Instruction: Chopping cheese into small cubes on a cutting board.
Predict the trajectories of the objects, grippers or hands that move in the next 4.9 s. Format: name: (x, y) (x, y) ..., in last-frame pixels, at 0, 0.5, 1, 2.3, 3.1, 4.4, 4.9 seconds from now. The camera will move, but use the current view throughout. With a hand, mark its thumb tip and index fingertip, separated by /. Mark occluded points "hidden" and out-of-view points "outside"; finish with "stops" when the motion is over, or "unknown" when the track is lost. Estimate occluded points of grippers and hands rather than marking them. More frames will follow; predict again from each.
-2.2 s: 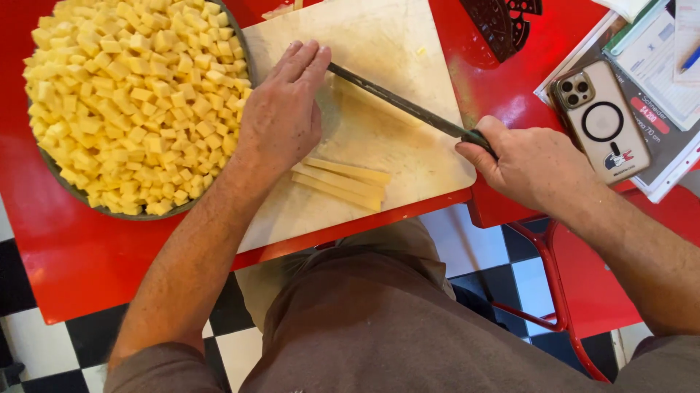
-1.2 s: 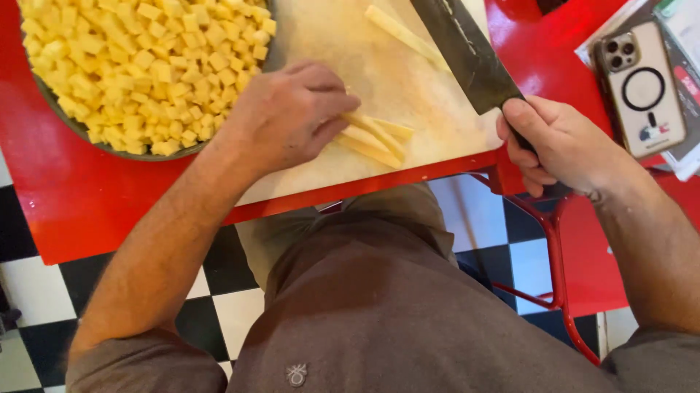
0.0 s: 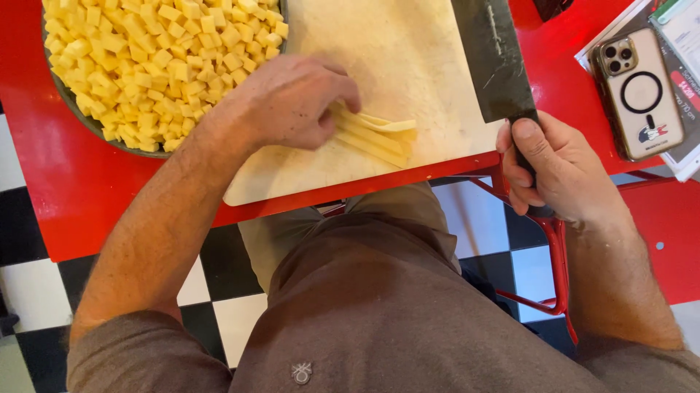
large black kitchen knife: (500, 76) (467, 93) (439, 120) (431, 128) (426, 127) (428, 109) (414, 143)
bundle of cheese sticks: (369, 139) (380, 98) (385, 104) (367, 118) (367, 118) (357, 113) (354, 129)
left hand: (332, 121)/(357, 108) (386, 127)/(371, 95) (392, 114)/(372, 81) (343, 93)/(357, 55) (333, 90)/(350, 55) (367, 135)/(356, 104) (320, 110)/(334, 73)
right hand: (525, 121)/(504, 148) (494, 154)/(503, 156) (477, 173)/(504, 167) (469, 176)/(494, 165) (472, 180)/(498, 169) (471, 171)/(476, 173) (466, 195)/(491, 187)

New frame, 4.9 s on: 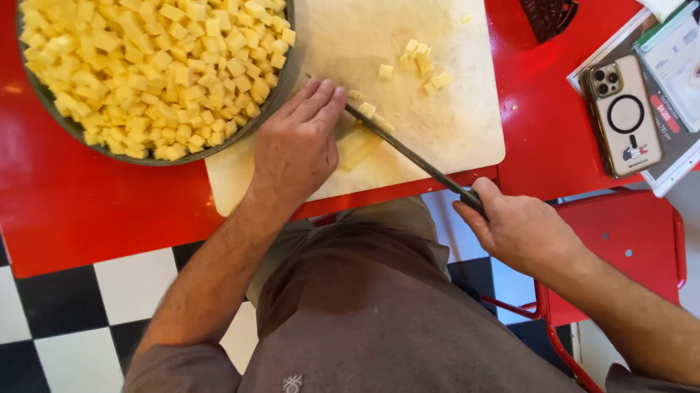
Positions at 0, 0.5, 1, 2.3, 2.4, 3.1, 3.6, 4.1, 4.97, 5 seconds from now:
large black kitchen knife: (413, 157) (426, 129) (410, 156) (426, 143) (423, 151) (426, 141) (418, 153) (414, 163) stops
bundle of cheese sticks: (357, 142) (361, 131) (358, 136) (380, 132) (376, 135) (373, 136) (372, 145) stops
left hand: (323, 122)/(339, 86) (368, 152)/(350, 117) (339, 127)/(333, 86) (390, 143)/(376, 118) (377, 134)/(368, 100) (381, 141)/(374, 130) (376, 139)/(363, 120) (360, 144)/(359, 119) (376, 162)/(355, 142) (377, 161)/(354, 137)
right hand: (461, 208)/(484, 201) (464, 189)/(468, 190) (457, 209)/(479, 201) (476, 197)/(492, 181) (474, 201)/(490, 185) (471, 197)/(475, 186) (472, 207)/(493, 196) (466, 212)/(489, 202) (468, 218)/(491, 210) (467, 218)/(491, 211)

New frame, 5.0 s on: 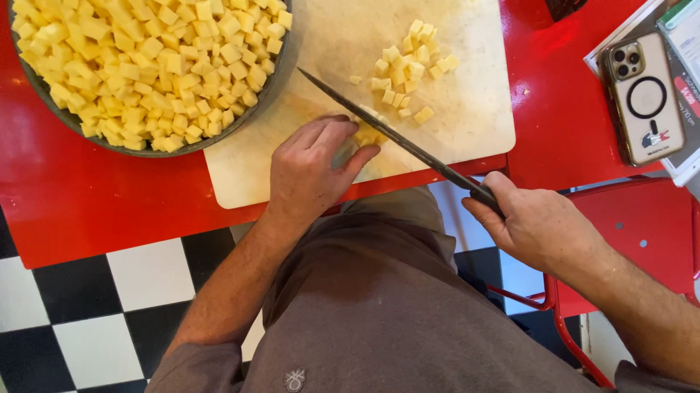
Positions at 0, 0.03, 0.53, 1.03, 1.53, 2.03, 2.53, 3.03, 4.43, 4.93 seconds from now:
large black kitchen knife: (410, 147) (410, 149) (415, 163) (423, 142) (409, 161) (409, 147) (409, 149) (407, 161) (449, 118) (456, 124)
left hand: (374, 150)/(352, 130) (374, 150)/(350, 125) (376, 167)/(343, 102) (371, 149)/(362, 137) (368, 158)/(338, 96) (380, 158)/(363, 127) (372, 156)/(342, 121) (364, 158)/(326, 102) (372, 107)/(377, 85) (372, 104)/(382, 81)
right hand: (469, 208)/(493, 199) (468, 208)/(494, 200) (470, 212)/(491, 202) (474, 208)/(486, 201) (467, 219)/(488, 209) (462, 204)/(478, 196) (465, 212)/(491, 204) (463, 214)/(489, 206) (499, 152)/(504, 176) (507, 156)/(509, 185)

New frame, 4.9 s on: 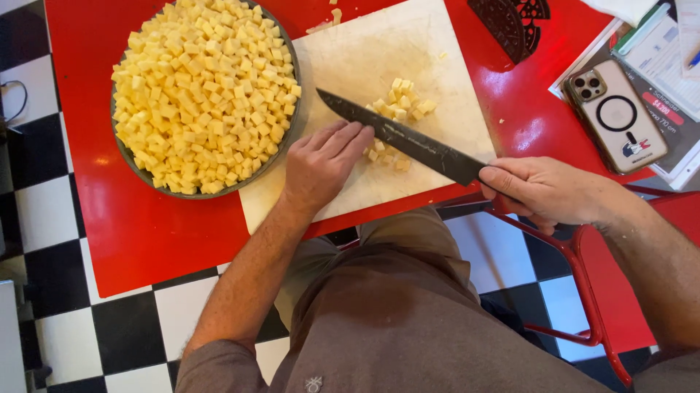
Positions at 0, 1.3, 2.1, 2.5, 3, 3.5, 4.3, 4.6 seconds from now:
large black kitchen knife: (432, 152) (492, 120) (514, 75) (415, 63) (357, 99) stops
left hand: (360, 143)/(364, 125) (376, 127)/(392, 109) (437, 73)/(440, 70) (351, 104)/(355, 93) (369, 101)/(362, 85) (358, 101)/(361, 76) (357, 103)/(357, 84) (366, 104)/(361, 88)
right hand: (480, 173)/(492, 200) (507, 167)/(529, 141) (520, 136)/(544, 119) (437, 117)/(448, 82) (375, 106)/(378, 86) (372, 87)/(367, 62) (374, 91)/(370, 80) (370, 70)/(371, 68)

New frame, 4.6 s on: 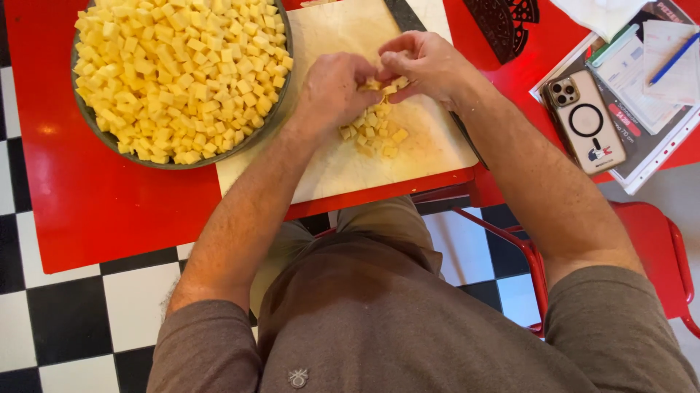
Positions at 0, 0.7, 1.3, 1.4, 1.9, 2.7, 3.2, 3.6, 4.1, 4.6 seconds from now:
small pile of cheese cubes: (374, 120) (374, 120) (374, 120) (374, 120) (374, 120) (374, 120) (374, 120) (371, 92) stops
left hand: (376, 90)/(373, 73) (392, 82)/(376, 59) (370, 83)/(368, 59) (372, 85)/(365, 60) (362, 83)/(366, 67) (357, 138)/(343, 107) (376, 106)/(377, 76) (366, 137)/(348, 109) (367, 123)/(362, 104) (347, 109)/(362, 79)
right hand: (384, 57)/(383, 56) (382, 69)/(394, 62) (390, 82)/(386, 65) (388, 83)/(387, 68) (380, 86)/(377, 70) (405, 141)/(406, 112) (381, 97)/(381, 93) (382, 141)/(388, 113) (377, 123)/(380, 114) (380, 138)/(388, 110)

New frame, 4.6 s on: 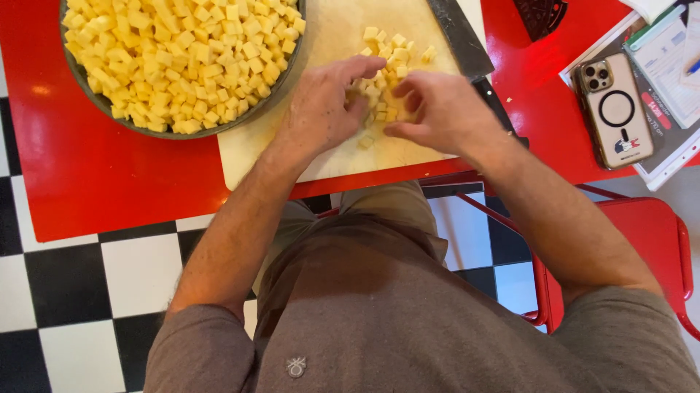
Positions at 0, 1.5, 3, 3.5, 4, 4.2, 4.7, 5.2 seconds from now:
small pile of cheese cubes: (384, 76) (405, 68) outside (126, 33) hidden hidden hidden hidden
left hand: (359, 94)/(377, 61) (385, 52)/(384, 35) outside (139, 57)/(80, 24) (113, 44)/(87, 26) (101, 48)/(92, 26) (141, 54)/(103, 16) (155, 55)/(95, 5)
right hand: (392, 127)/(402, 96) (423, 56)/(431, 21) outside (151, 25)/outside (153, 60)/(128, 44) (166, 96)/(141, 79) (198, 110)/(182, 106) (341, 5)/outside

